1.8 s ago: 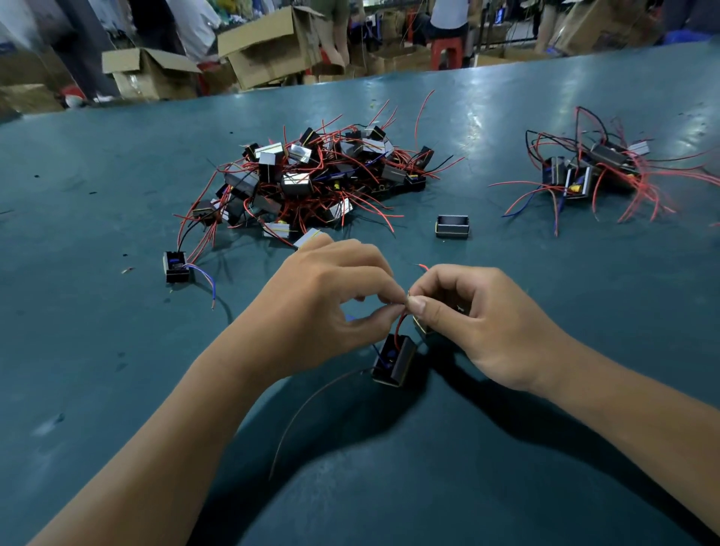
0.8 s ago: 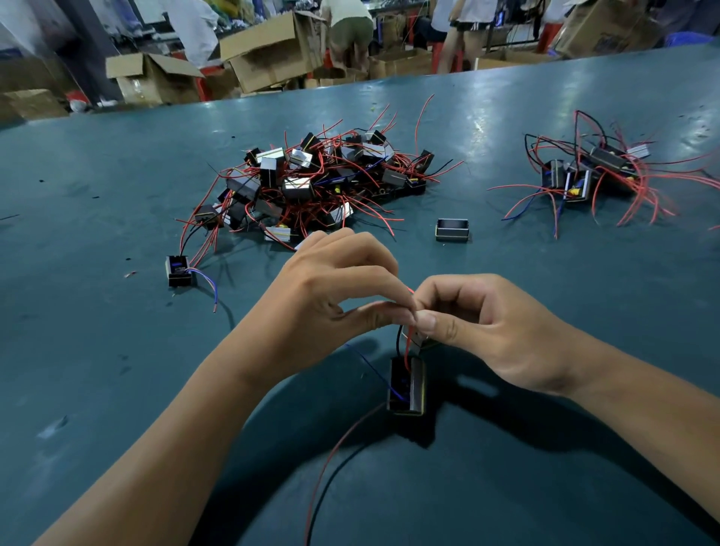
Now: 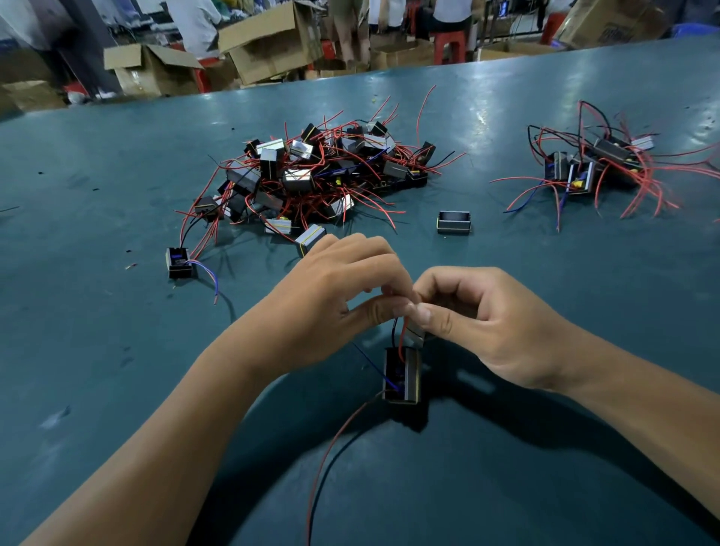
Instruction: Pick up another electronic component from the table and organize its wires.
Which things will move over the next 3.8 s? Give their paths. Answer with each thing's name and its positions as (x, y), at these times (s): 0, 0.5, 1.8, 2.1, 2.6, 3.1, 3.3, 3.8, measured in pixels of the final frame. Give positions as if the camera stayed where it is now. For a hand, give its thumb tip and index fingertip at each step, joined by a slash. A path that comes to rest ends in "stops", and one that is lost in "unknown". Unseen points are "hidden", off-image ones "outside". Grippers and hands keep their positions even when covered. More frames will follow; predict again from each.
black module with blue and red wires: (402, 375) (394, 362) (405, 337) (401, 350) (399, 348) (405, 350) stops
black wired module with yellow part: (419, 329) (434, 317) (442, 311) (440, 312) (439, 310) (452, 310) stops
left hand: (411, 299)/(406, 300) (414, 280)/(398, 296) (405, 275)/(403, 283) (392, 285)/(403, 274) (407, 289)/(400, 296) (405, 290)/(399, 299) (404, 290)/(397, 302) (397, 291)/(395, 305)
right hand: (410, 313)/(413, 325) (407, 304)/(405, 312) (417, 286)/(422, 300) (411, 295)/(419, 309) (409, 293)/(414, 307) (410, 298)/(415, 308) stops

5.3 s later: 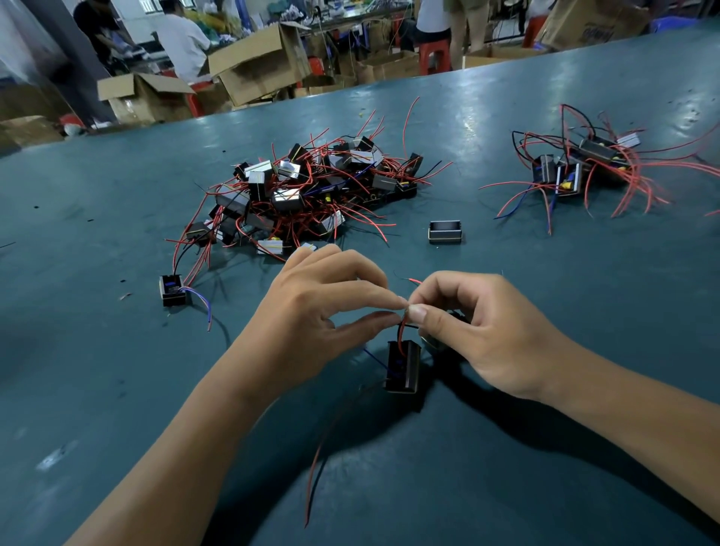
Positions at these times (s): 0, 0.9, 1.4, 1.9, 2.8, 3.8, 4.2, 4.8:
black module with blue and red wires: (403, 367) (399, 377) (399, 377) (395, 374) (398, 377) (400, 371) (403, 368) (408, 351)
black wired module with yellow part: (440, 333) (448, 328) (443, 331) (436, 334) (431, 340) (453, 323) (451, 327) (463, 317)
left hand: (398, 312)/(400, 303) (399, 307)/(401, 304) (398, 308)/(403, 304) (395, 302)/(400, 301) (402, 307)/(397, 306) (400, 300)/(394, 317) (400, 299)/(390, 324) (413, 318)/(404, 319)
right hand: (407, 308)/(410, 321) (401, 318)/(407, 329) (401, 319)/(407, 331) (399, 317)/(407, 327) (406, 319)/(407, 329) (402, 313)/(411, 321) (404, 318)/(412, 326) (417, 300)/(421, 309)

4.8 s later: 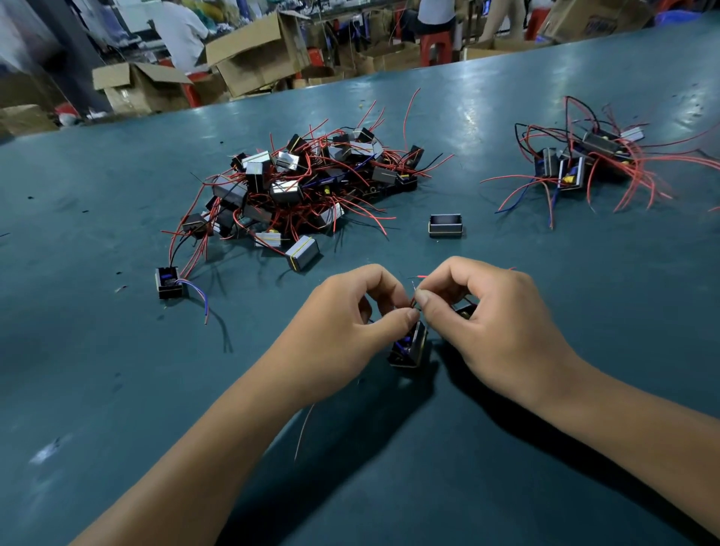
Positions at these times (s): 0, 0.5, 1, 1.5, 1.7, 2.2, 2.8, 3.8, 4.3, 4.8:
black module with blue and red wires: (408, 346) (390, 344) (383, 351) (386, 352) (387, 353) (385, 354) (372, 354) (359, 363) (370, 360) (378, 356)
black wired module with yellow part: (465, 312) (460, 321) (462, 326) (461, 338) (461, 338) (461, 338) (461, 340) (444, 343) stops
left hand: (413, 313)/(404, 314) (400, 307)/(396, 310) (414, 294)/(405, 307) (410, 303)/(411, 308) (411, 302)/(411, 310) (338, 290)/(344, 294) (366, 324)/(364, 333) (398, 324)/(401, 332) (397, 310)/(395, 315) (399, 307)/(397, 314)
right hand: (418, 294)/(421, 303) (418, 302)/(412, 305) (418, 301)/(414, 309) (433, 288)/(420, 292) (431, 289)/(420, 293) (422, 300)/(413, 292) (427, 330)/(427, 317) (412, 334)/(419, 328) (413, 306)/(421, 308) (414, 302)/(415, 307)

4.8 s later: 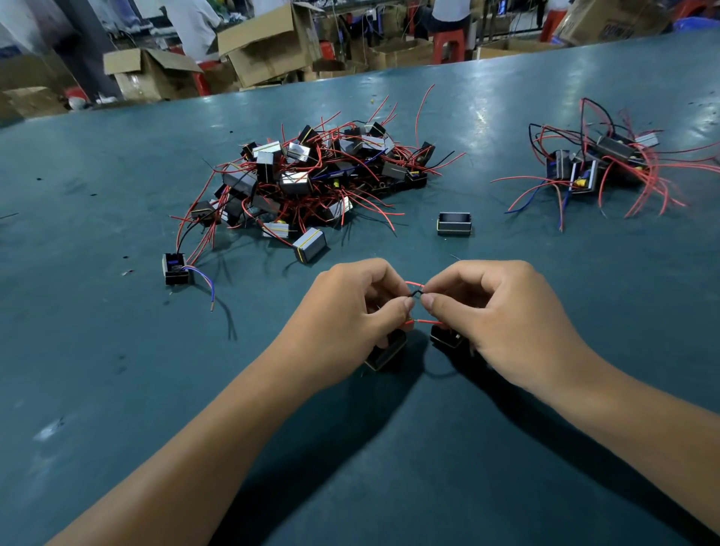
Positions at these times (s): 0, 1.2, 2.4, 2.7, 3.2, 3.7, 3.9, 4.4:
black module with blue and red wires: (384, 349) (392, 342) (392, 353) (392, 352) (399, 346) (401, 351) (399, 359) (396, 368)
black wired module with yellow part: (448, 335) (449, 328) (457, 316) (457, 314) hidden hidden hidden hidden
left hand: (407, 301)/(405, 308) (413, 302)/(430, 293) (416, 289)/(409, 302) (411, 292)/(404, 317) (405, 295)/(420, 293) (407, 297)/(417, 283) (405, 295)/(407, 293) (412, 295)/(411, 294)
right hand: (423, 297)/(423, 302) (422, 290)/(425, 300) (414, 302)/(421, 311) (414, 305)/(420, 312) (421, 294)/(429, 304) (423, 300)/(428, 308) (418, 309)/(424, 315) (412, 315)/(423, 320)

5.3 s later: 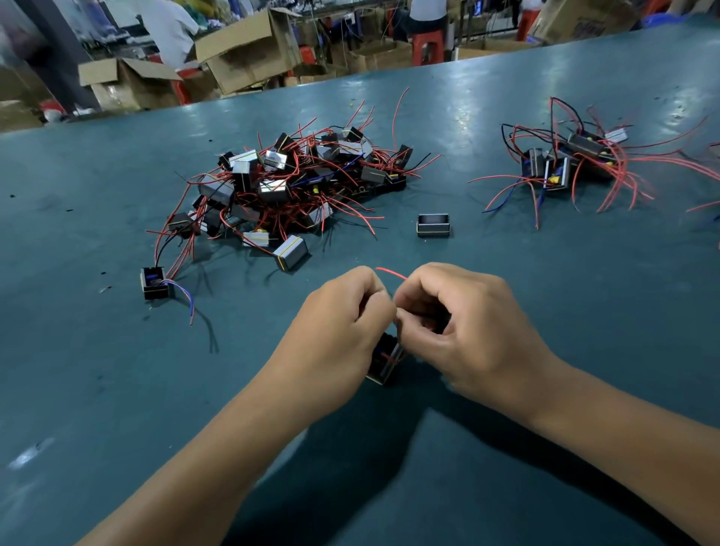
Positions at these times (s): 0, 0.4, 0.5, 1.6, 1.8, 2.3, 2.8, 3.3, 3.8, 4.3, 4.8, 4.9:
black module with blue and red wires: (384, 359) (385, 356) (385, 356) (391, 350) (392, 352) (392, 358) (393, 365) (392, 360) (397, 347) (405, 339) (399, 339) (398, 337)
left hand: (385, 294)/(378, 320) (383, 305)/(394, 293) (386, 299)/(392, 291) (373, 299)/(403, 285) (383, 301)/(397, 285) (385, 298)/(385, 291) (381, 305)/(387, 307) (387, 294)/(386, 311) (381, 286)/(400, 283) (394, 301)/(419, 282) (390, 289)/(408, 279) (396, 291)/(405, 287)
right hand: (397, 311)/(403, 317) (400, 304)/(409, 311) (401, 306)/(407, 313) (399, 295)/(407, 307) (398, 298)/(406, 309) (396, 308)/(402, 317) (390, 321)/(396, 328) (392, 312)/(401, 319) (403, 288)/(412, 299) (419, 281)/(417, 295) (408, 279)/(414, 294) (407, 282)/(410, 294)

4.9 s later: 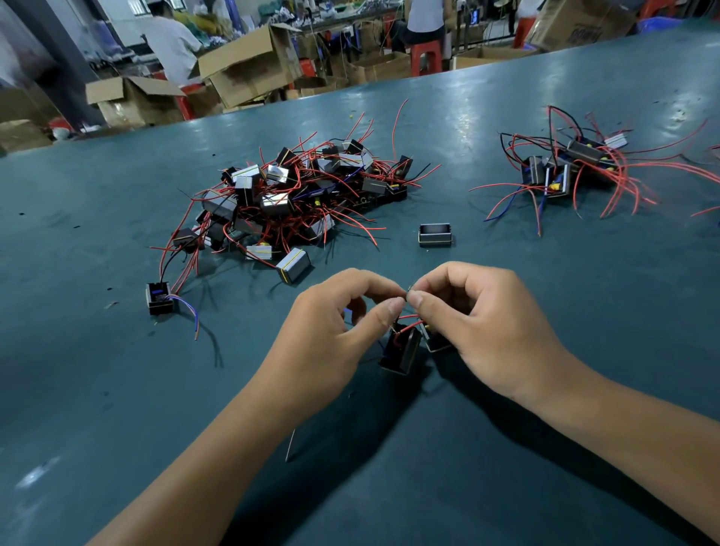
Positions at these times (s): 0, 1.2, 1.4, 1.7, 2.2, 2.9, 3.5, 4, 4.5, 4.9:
black module with blue and red wires: (401, 349) (392, 352) (393, 354) (382, 360) (374, 343) (360, 334) (387, 334) (397, 332) (417, 337) (431, 343)
black wired module with yellow part: (438, 337) (429, 344) (432, 345) (434, 346) (431, 343) (445, 316) (430, 323) (428, 321) (439, 325) (446, 329)
left hand: (398, 303)/(407, 299) (407, 347)/(403, 334) (411, 343)/(404, 343) (389, 341)/(375, 314) (381, 352)/(382, 308) (377, 343)/(380, 299) (404, 358)/(390, 318) (410, 350)/(397, 323) (414, 363)/(419, 335) (383, 334)/(407, 328)
right hand: (408, 293)/(412, 305) (419, 330)/(428, 325) (415, 322)/(427, 324) (456, 303)/(426, 278) (429, 369)/(406, 303) (429, 341)/(427, 300) (405, 338)/(429, 303) (406, 321)/(431, 311) (399, 340)/(444, 312) (420, 349)/(455, 322)

